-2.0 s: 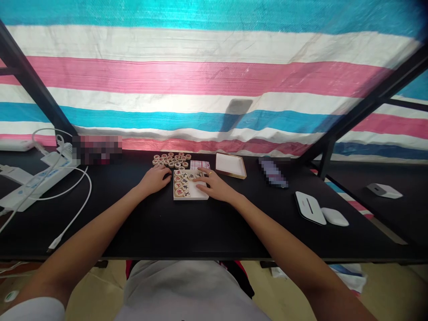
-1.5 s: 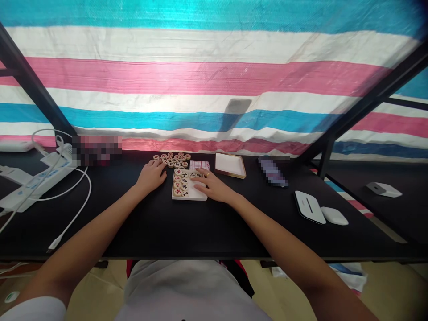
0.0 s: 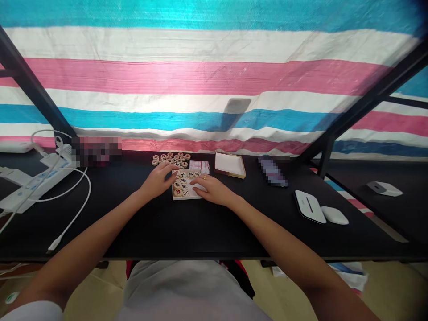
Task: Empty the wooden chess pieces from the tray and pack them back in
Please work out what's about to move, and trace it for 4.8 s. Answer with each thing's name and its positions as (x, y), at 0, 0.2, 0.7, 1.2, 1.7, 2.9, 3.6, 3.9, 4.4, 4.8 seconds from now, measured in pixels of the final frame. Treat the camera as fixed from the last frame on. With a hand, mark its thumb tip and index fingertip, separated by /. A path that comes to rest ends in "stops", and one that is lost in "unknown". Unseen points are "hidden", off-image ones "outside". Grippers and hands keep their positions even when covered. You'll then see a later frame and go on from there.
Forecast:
round wooden chess piece: (174, 173) (176, 177) (185, 186) (187, 191) stops
left hand: (176, 173)/(180, 170) (178, 184)/(178, 180) (187, 191)/(187, 184) (182, 179)/(184, 173) (167, 172)/(168, 172) (169, 174)/(169, 174) (166, 173)/(166, 174) (160, 169)/(158, 165) (160, 170)/(160, 163) (169, 174)/(174, 166)
right hand: (194, 189)/(189, 186) (195, 188)/(191, 186) (194, 194)/(184, 186) (196, 184)/(189, 177) (197, 183)/(190, 178) (198, 184)/(195, 184) (196, 184)/(192, 185) (195, 185)/(192, 184) stops

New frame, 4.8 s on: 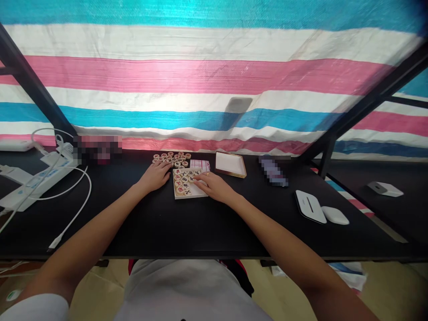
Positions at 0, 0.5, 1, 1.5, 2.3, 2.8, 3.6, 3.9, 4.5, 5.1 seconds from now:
round wooden chess piece: (171, 164) (168, 170) (182, 171) (189, 178) stops
left hand: (170, 173)/(174, 166) (169, 173)/(170, 171) (184, 181)/(186, 168) (188, 186)/(192, 172) (172, 173)/(174, 167) (171, 175)/(173, 172) (173, 174)/(178, 165) stops
right hand: (195, 182)/(192, 180) (198, 182)/(193, 179) (196, 188)/(187, 181) (196, 191)/(184, 183) (201, 182)/(198, 180) stops

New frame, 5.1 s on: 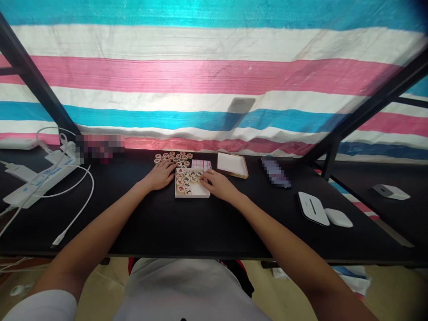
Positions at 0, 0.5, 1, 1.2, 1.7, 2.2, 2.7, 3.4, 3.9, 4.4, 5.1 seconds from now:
round wooden chess piece: (178, 164) (174, 167) (172, 169) (172, 169) (173, 170) (190, 183) (192, 185) stops
left hand: (175, 174)/(178, 165) (174, 173)/(176, 170) (174, 172)/(174, 169) (174, 171)/(173, 169) (174, 173)/(173, 170) (191, 188)/(183, 188) (194, 191)/(186, 190) (173, 170)/(172, 171) stops
right hand: (201, 181)/(199, 182) (201, 181)/(199, 182) (201, 181)/(199, 182) (201, 181)/(200, 182) (201, 181)/(199, 182) (199, 183)/(195, 178) (196, 191)/(191, 188) (204, 187)/(201, 185) (200, 186)/(198, 186) (203, 182)/(199, 178) (199, 184)/(198, 177)

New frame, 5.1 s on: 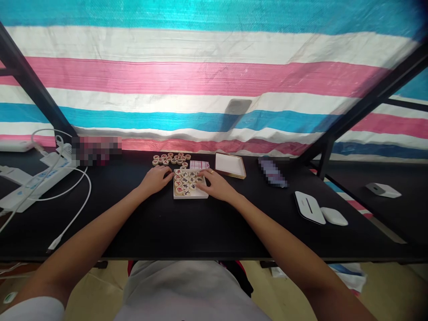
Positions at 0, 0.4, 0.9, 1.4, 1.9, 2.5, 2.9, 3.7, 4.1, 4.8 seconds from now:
round wooden chess piece: hidden hidden hidden hidden hidden hidden hidden (168, 175) (176, 173) (187, 183)
left hand: (173, 174)/(172, 175) (174, 174)/(172, 175) (174, 173)/(172, 175) (169, 174)/(172, 173) (167, 173)/(171, 164) (170, 176)/(183, 166) (171, 176)/(182, 167) (170, 176)/(168, 176) (181, 177)/(175, 177) (192, 188)/(189, 182)
right hand: (197, 185)/(196, 178) (196, 189)/(195, 179) (196, 188)/(195, 179) (197, 188)/(195, 179) (197, 188)/(194, 179) (197, 188)/(195, 179) (197, 188)/(195, 179) (197, 188)/(195, 180) (196, 187)/(194, 178) (195, 189)/(189, 186)

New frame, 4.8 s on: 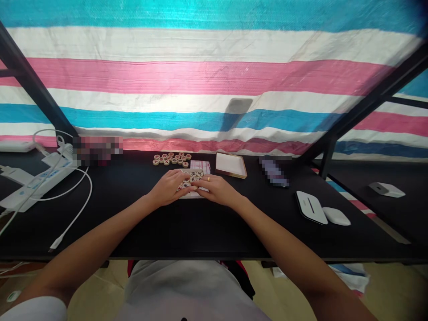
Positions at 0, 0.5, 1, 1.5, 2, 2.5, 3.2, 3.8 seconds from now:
round wooden chess piece: (188, 183) (200, 186) (201, 185) (200, 183) stops
left hand: (192, 188)/(190, 182) (178, 171)/(177, 170) (178, 171)/(178, 172) (178, 172)/(178, 174) (179, 174)/(179, 174) (177, 172)/(179, 172) (169, 173)/(175, 168) (172, 166)/(180, 161)
right hand: (196, 189)/(190, 186) (204, 190)/(198, 188) (203, 190)/(200, 187) (199, 189)/(199, 184) (198, 188)/(198, 181) stops

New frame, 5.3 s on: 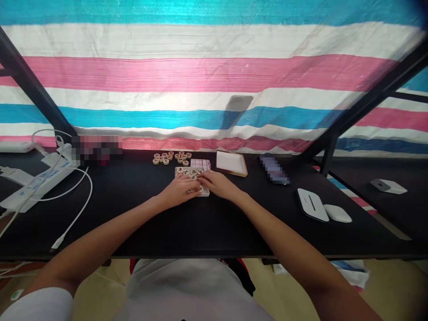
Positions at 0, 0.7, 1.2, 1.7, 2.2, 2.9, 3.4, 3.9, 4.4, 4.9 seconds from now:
round wooden chess piece: (181, 160) (181, 160) (181, 160) (181, 160) (172, 169) (178, 171) (200, 186) stops
left hand: (201, 193)/(198, 193) (199, 194)/(196, 196) (164, 164)/(165, 164) (170, 166)/(183, 158) (170, 170)/(172, 170) (183, 175)/(178, 175) (203, 191)/(198, 191) (200, 198)/(204, 192) stops

